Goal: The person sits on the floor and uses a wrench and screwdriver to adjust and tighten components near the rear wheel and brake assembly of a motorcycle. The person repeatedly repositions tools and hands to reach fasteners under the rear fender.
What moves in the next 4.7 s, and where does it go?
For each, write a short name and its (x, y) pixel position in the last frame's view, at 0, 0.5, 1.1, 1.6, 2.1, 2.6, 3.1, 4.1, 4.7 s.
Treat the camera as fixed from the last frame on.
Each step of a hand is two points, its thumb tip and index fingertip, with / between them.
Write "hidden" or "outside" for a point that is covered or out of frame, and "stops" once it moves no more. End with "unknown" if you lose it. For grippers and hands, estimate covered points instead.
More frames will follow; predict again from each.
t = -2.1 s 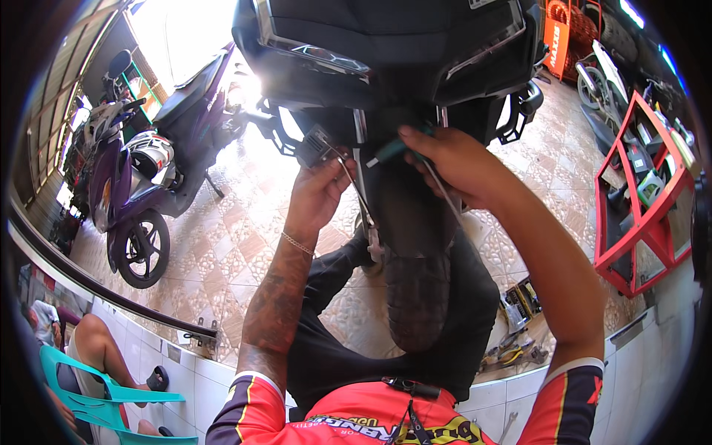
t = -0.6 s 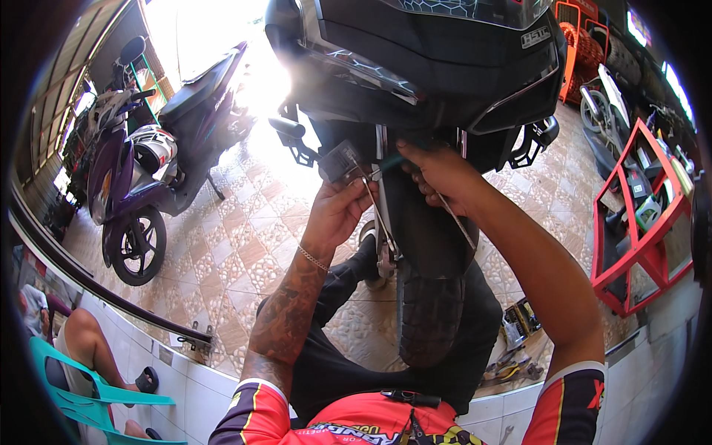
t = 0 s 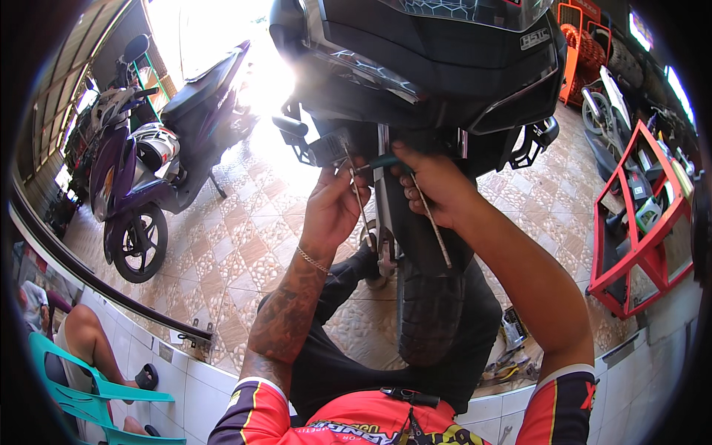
teal T-handle hex wrench: (398, 160) (383, 161) (386, 157) (378, 151) (380, 151) (393, 159) (391, 165) stops
silver combination wrench: (362, 205) (353, 215) (354, 215) (360, 211) (355, 214) stops
small black auxiliary light: (329, 149) (320, 153) (317, 154) (315, 154) (315, 156) (326, 154) (329, 156) (332, 159) (335, 163)
left hand: (342, 174)/(343, 152) (336, 175)/(334, 153) (329, 163)/(343, 158) (327, 157)/(345, 154) (330, 160)/(344, 157) (341, 164)/(347, 163) (343, 168)/(350, 165) (345, 174)/(348, 165) (346, 174)/(352, 169)
right hand: (395, 140)/(397, 172) (383, 148)/(383, 174) (367, 152)/(393, 153) (356, 152)/(393, 140) (365, 146)/(388, 149) (382, 151)/(399, 166) (387, 152)/(392, 171) (380, 162)/(387, 179) (366, 164)/(391, 163)

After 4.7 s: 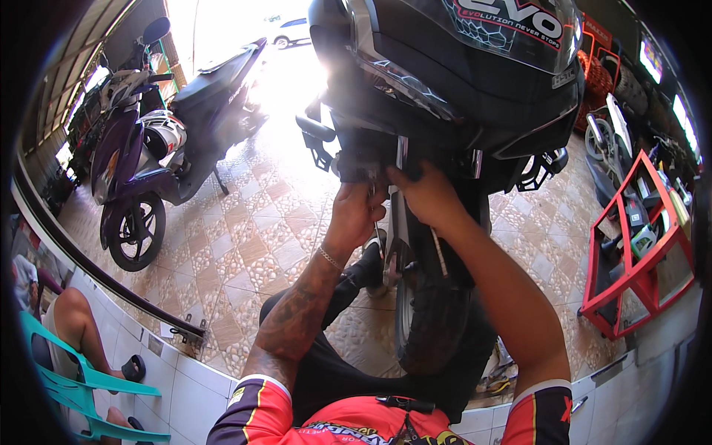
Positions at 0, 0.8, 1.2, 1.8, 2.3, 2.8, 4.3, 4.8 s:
silver combination wrench: (375, 222) (375, 216) (373, 212) (374, 216) (377, 214) hidden (379, 237) (391, 216)
left hand: (368, 177)/(374, 174) (369, 177)/(374, 165) (367, 175)/(371, 163) (366, 179)/(380, 170) (364, 186)/(382, 171) (365, 163)/(389, 170) (353, 161)/(379, 162) (350, 159)/(383, 158)
right hand: (390, 170)/(410, 172) (401, 182)/(415, 190) (401, 186)/(416, 193) (398, 186)/(402, 187) (400, 184)/(405, 182) (393, 180)/(407, 176) (395, 163)/(408, 175) (399, 163)/(414, 164)

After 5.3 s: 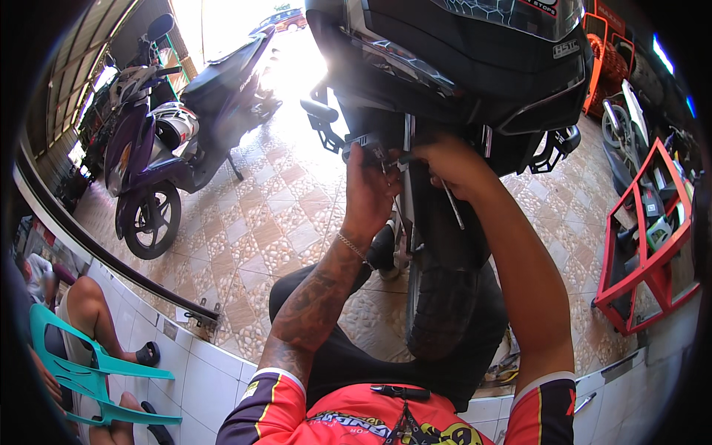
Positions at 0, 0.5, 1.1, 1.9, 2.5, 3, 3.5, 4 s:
teal T-handle hex wrench: (416, 155) (445, 157) (472, 240) (492, 237) (494, 243) (439, 164) (431, 160) (432, 162)
silver combination wrench: (396, 202) (398, 203) (389, 180) (397, 184) (398, 196) (402, 203) stops
left hand: (349, 146)/(384, 142) (353, 143)/(388, 142) (354, 137)/(388, 142) (382, 161)/(378, 134) (379, 170)/(379, 143) (384, 174)/(384, 147) stops
right hand: (411, 151)/(414, 155) (441, 144)/(441, 151) (400, 216)/(407, 211) (400, 203)/(414, 204) (412, 202)/(421, 194) (432, 153)/(434, 158) (424, 147)/(430, 157) (426, 147)/(431, 161)

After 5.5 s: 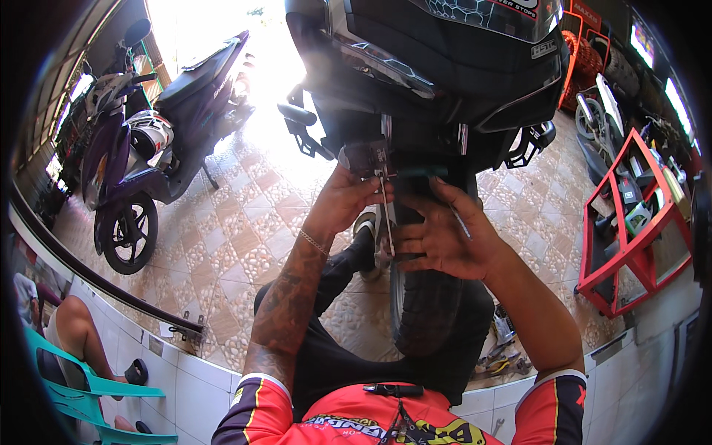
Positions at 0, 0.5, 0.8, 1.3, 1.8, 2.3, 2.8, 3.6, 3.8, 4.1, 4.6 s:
teal T-handle hex wrench: (426, 172) (423, 180) (424, 178) (427, 171) (428, 179) (425, 177) (421, 174) (407, 153) (407, 148) (400, 143) (386, 140)
silver combination wrench: (386, 215) (381, 215) (380, 215) (384, 211) (384, 207) (381, 205) (375, 207) (375, 235) (370, 232) hidden hidden
small black auxiliary light: (364, 158) (363, 155) (364, 154) (360, 152) (362, 150) (355, 150) (349, 144) (343, 146) (339, 145) (329, 141) (315, 131)
left hand: (374, 180)/(374, 152) (371, 178)/(375, 152) (371, 177)/(377, 152) (372, 178)/(374, 148) (387, 183)/(367, 141) (384, 176)/(362, 141) (380, 168)/(385, 161) (373, 159)/(372, 158) (370, 152)/(370, 151) (361, 145)/(363, 143) (349, 154)/(346, 137)
right hand: (432, 188)/(392, 202) (417, 224)/(385, 195) (413, 233)/(389, 192) (407, 216)/(389, 193) (376, 234)/(375, 223) (389, 225)/(376, 201) (388, 224)/(375, 202) (401, 142)/(407, 158) (394, 140)/(416, 153) (381, 136)/(406, 145) (367, 137)/(392, 137)

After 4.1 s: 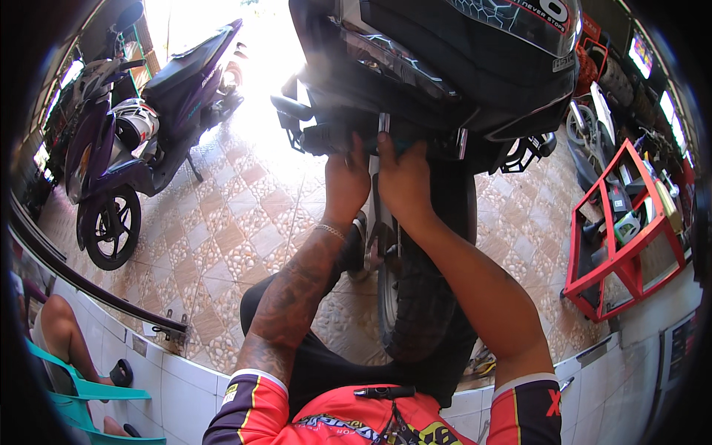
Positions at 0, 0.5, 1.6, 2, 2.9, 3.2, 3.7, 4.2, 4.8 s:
teal T-handle hex wrench: (400, 145) (386, 140) (466, 398) hidden hidden hidden hidden hidden hidden
small black auxiliary light: (324, 138) (309, 126) (323, 142) (326, 146) (331, 149) (336, 153) (341, 151) (337, 144) (330, 151)
left hand: (358, 145)/(360, 142) (345, 153)/(341, 134) (356, 146)/(364, 168) (359, 150)/(366, 172) (362, 152)/(363, 164) (373, 169)/(369, 155) (383, 177)/(375, 160) (381, 167)/(371, 152) (370, 164)/(369, 148)
right hand: (382, 136)/(405, 146) (368, 137)/(392, 138) (472, 394)/(472, 401) (450, 421)/(459, 419) (491, 287)/(519, 273) (380, 207)/(382, 158) (350, 161)/(356, 140) (359, 152)/(364, 145) (331, 164)/(338, 139)

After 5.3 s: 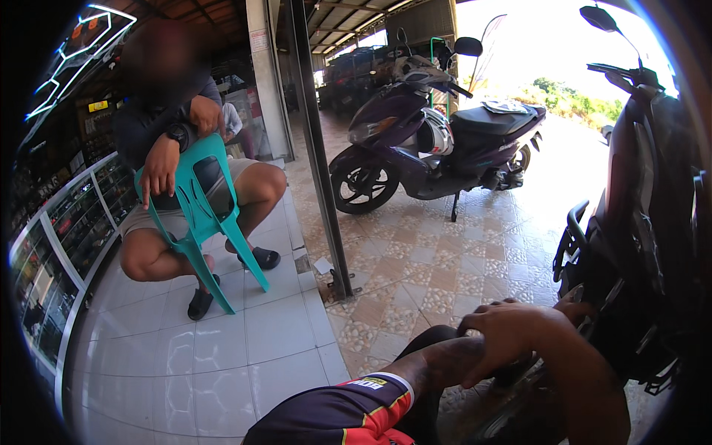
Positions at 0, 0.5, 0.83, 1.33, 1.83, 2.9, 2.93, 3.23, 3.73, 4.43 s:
silver combination wrench: hidden (558, 340) (561, 337) (569, 326) (565, 332) stops
small black auxiliary light: (578, 288) (579, 292) (586, 291) (590, 278) (587, 285) (578, 283) stops
left hand: (589, 314)/(594, 302) (589, 309)/(592, 298) (591, 303)/(590, 299) (598, 286)/(599, 284) (595, 294)/(594, 293) (587, 285)/(590, 289) stops
right hand: (469, 390)/(468, 334) (596, 327)/(611, 329) (592, 315)/(599, 318) (599, 312)/(603, 317) (589, 316)/(598, 312) (593, 305)/(592, 305) (593, 302)/(592, 302) (585, 314)/(595, 304) (593, 307)/(590, 315) (593, 301)/(588, 315)

